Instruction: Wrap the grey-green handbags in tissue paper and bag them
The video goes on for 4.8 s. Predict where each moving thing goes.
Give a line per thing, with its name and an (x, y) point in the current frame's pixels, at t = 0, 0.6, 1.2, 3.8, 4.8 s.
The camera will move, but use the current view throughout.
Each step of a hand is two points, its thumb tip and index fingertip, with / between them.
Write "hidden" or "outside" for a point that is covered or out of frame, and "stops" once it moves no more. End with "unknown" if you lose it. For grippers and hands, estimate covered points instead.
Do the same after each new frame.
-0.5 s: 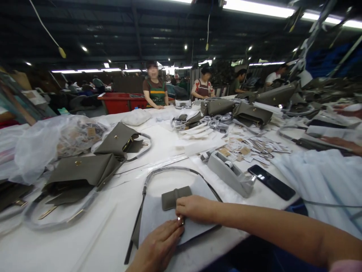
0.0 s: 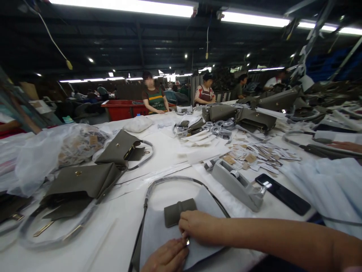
grey-green handbag with tissue under its flap: (181, 230) (184, 228) (182, 234) (183, 231) (184, 240)
white rectangular foam pad: (199, 156) (200, 156) (184, 231) (184, 234) (186, 235)
left hand: (181, 261)/(188, 251) (180, 264)/(189, 249) (179, 266)/(188, 251) (175, 250)/(192, 224) (182, 253)/(192, 229)
right hand: (184, 237)/(183, 235) (199, 156)/(200, 152) (191, 241)/(177, 234) outside (224, 264)/(208, 255)

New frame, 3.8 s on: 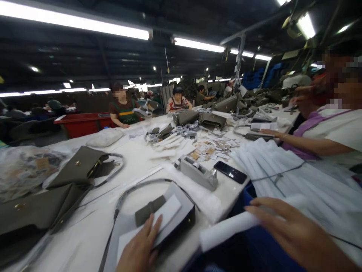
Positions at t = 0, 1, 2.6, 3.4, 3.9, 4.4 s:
grey-green handbag with tissue under its flap: (153, 225) (151, 230) (151, 224) (140, 225) (139, 225) (143, 226)
white rectangular foam pad: (152, 225) (152, 225) (145, 226) (135, 220) (133, 218) (136, 222)
narrow translucent wrapping strip: hidden hidden hidden (196, 191) (180, 220) (175, 242)
left hand: (146, 246)/(160, 216) (153, 244)/(161, 219) (162, 236)/(163, 218) (142, 236)/(147, 211) (141, 234)/(146, 210) (148, 233)/(158, 212)
right hand: (250, 227)/(235, 220) (182, 235)/(168, 231) (182, 211)/(180, 206) (195, 190)/(191, 191) (173, 216)/(168, 205) (177, 213)/(171, 207)

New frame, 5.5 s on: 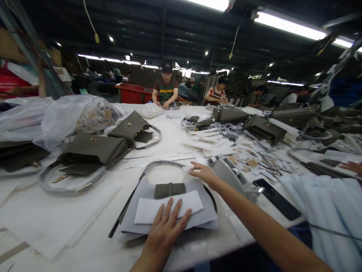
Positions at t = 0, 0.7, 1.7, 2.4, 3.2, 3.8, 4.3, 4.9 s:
narrow translucent wrapping strip: (192, 178) (200, 214) (199, 215) (201, 221) (202, 224) (205, 220) (198, 207) (198, 208)
left hand: (176, 221)/(191, 212) (175, 217)/(188, 204) (183, 222)/(195, 211) (174, 225)/(194, 209) (192, 236)/(196, 209) (188, 224)/(197, 209) (194, 228)/(198, 209) (193, 223)/(197, 209)
right hand: (189, 171)/(190, 173) (212, 218)/(196, 217) (183, 189)/(185, 189) (210, 226)/(199, 223) (209, 241)/(202, 236) (222, 255)/(212, 255) (205, 221)/(197, 210) (218, 258)/(213, 235)

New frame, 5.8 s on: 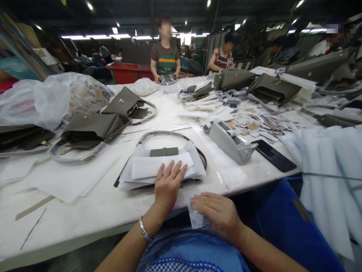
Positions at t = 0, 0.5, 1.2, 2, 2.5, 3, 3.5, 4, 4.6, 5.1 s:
narrow translucent wrapping strip: (196, 212) (186, 164) (187, 163) (186, 164) (187, 164) (187, 163) (186, 163) (187, 167) (187, 166) (186, 163)
piece of clear tape: hidden hidden hidden hidden (256, 143) (253, 158) (213, 165) (183, 162) (183, 161) (181, 155)
right hand: (206, 207)/(192, 206) (191, 161)/(183, 162) (181, 155)/(181, 149) unknown

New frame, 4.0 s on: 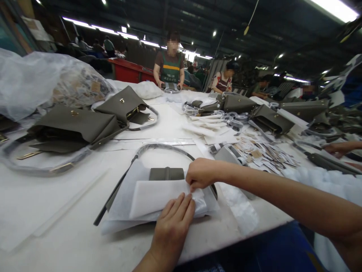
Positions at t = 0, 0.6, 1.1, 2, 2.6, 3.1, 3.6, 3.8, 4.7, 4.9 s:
grey-green handbag with tissue under its flap: (162, 198) (164, 197) (167, 196) (166, 196) (165, 197) (164, 198) (167, 195) (166, 197) (172, 186) (173, 185)
white rectangular foam pad: (166, 198) (167, 197) (169, 196) (167, 196) (168, 197) (166, 197) (169, 193) (168, 195) (174, 186) (175, 185)
narrow translucent wrapping strip: (198, 201) (198, 199) (197, 196) (197, 195) (197, 196) (196, 196) (197, 194) (196, 196) (200, 183) (199, 182)
piece of clear tape: (191, 191) (190, 190) (187, 179) (187, 175) (191, 176) (187, 177) (189, 180) hidden hidden hidden
left hand: (190, 215)/(194, 202) (189, 212)/(194, 202) (186, 211)/(194, 202) (188, 212)/(195, 202) (190, 212)/(195, 202) (188, 211)/(195, 201) (185, 210)/(195, 201) (185, 211)/(195, 201) (149, 207)/(160, 194) (149, 209)/(161, 194)
right hand: (192, 190)/(193, 187) (189, 188)/(188, 180) (187, 173)/(187, 167) (185, 168)/(183, 168) (191, 164)/(189, 166) (185, 166)/(181, 164) (183, 177)/(184, 174) (189, 178)/(185, 174) (202, 221)/(193, 212) (187, 230)/(185, 219)

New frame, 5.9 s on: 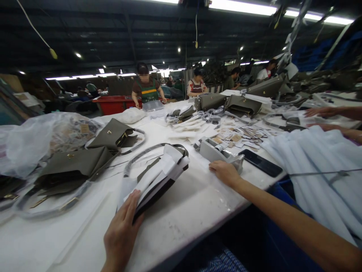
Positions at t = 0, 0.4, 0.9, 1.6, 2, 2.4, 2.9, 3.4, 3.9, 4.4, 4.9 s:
grey-green handbag with tissue under its flap: (156, 180) (154, 178) (153, 162) (182, 179) (182, 179) (183, 181) (181, 180) (184, 182) stops
white rectangular foam pad: (153, 176) (151, 174) (149, 157) (186, 179) (186, 176) (187, 180) (185, 179) (186, 179) (187, 179) (184, 177) (188, 183)
narrow translucent wrapping strip: (170, 163) (167, 161) (164, 144) (203, 164) hidden hidden hidden (202, 166) (202, 167) (199, 164) (202, 170)
narrow translucent wrapping strip: (222, 185) (208, 206) (178, 215) (158, 171) (158, 173) (155, 172) (147, 167) (176, 199) (180, 212) (184, 209) (181, 217)
left hand: (137, 210)/(136, 193) (136, 209)/(134, 192) (138, 193)/(131, 177) (174, 202)/(182, 189) (182, 201)/(188, 189) (182, 205)/(188, 194) (180, 205)/(186, 193) (180, 208)/(179, 198) (177, 210)/(180, 195) (174, 211)/(180, 196) (173, 211)/(178, 197)
right hand: (210, 167)/(208, 169) (192, 184)/(190, 180) (156, 195)/(155, 179) (165, 165)/(163, 163) (157, 166)/(159, 163) (150, 165)/(152, 165) (151, 170)/(154, 166) (183, 199)/(180, 202) (187, 208)/(182, 210) (164, 182)/(164, 185) (180, 206)/(168, 189)

